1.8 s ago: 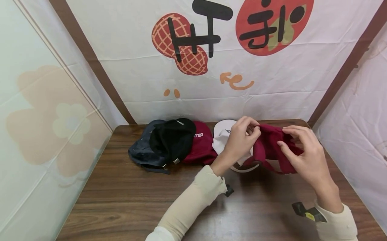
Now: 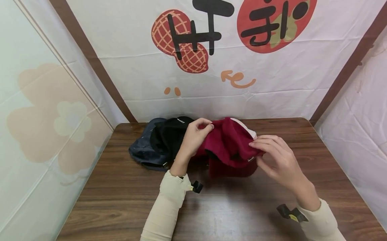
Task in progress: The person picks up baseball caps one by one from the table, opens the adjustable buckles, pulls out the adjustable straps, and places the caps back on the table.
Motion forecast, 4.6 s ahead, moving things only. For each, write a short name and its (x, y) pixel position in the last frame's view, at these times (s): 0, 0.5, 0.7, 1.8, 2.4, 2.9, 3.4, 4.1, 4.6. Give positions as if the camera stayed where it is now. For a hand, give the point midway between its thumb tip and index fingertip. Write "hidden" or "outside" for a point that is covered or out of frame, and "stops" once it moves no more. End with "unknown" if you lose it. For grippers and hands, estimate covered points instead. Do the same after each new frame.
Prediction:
maroon baseball cap: (230, 147) (229, 162) (229, 170) (232, 176) (232, 174) (232, 175) (235, 179) (232, 182) (232, 182)
left hand: (206, 126) (205, 136) (204, 137) (233, 142) (231, 141) (230, 143) (228, 144) (221, 140) (225, 142)
right hand: (247, 149) (245, 146) (244, 145) (237, 139) (234, 142) (232, 144) (231, 147) stops

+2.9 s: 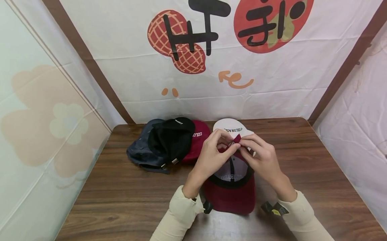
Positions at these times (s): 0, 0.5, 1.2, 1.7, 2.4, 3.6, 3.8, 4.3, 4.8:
maroon baseball cap: (230, 177) (233, 181) (230, 184) (230, 184) (230, 184) (231, 187) stops
left hand: (228, 144) (226, 145) (219, 141) (223, 143) (223, 148) (217, 147) (216, 146) (221, 147) (220, 147)

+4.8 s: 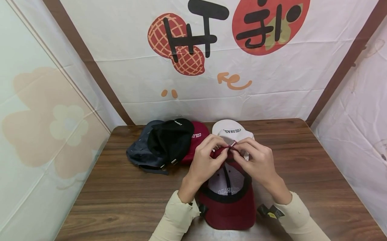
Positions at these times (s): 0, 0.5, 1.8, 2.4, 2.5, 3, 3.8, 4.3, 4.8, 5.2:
maroon baseball cap: (229, 188) (229, 189) (228, 188) (228, 188) (228, 187) (228, 186) (228, 185) (225, 186) (222, 183) (218, 177)
left hand: (219, 147) (219, 148) (214, 149) (221, 157) (221, 158) (219, 153) (213, 150) (207, 145) (202, 142) (198, 138)

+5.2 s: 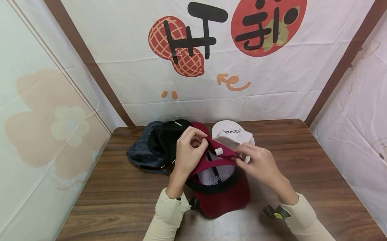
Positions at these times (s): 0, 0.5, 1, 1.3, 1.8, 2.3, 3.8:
maroon baseball cap: (218, 177) (212, 174) (212, 171) (212, 169) (216, 161) (213, 152) (211, 123)
left hand: (198, 138) (192, 135) (190, 134) (188, 134) (187, 133) (182, 130) (183, 122)
right hand: (227, 155) (227, 162) (229, 166) (230, 163) (234, 158) (234, 150) (234, 125)

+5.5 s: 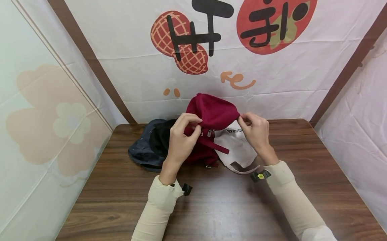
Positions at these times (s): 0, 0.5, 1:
maroon baseball cap: (212, 115) (216, 126) (220, 132)
left hand: (192, 123) (203, 135) (210, 144)
right hand: (232, 118) (233, 122) (236, 127)

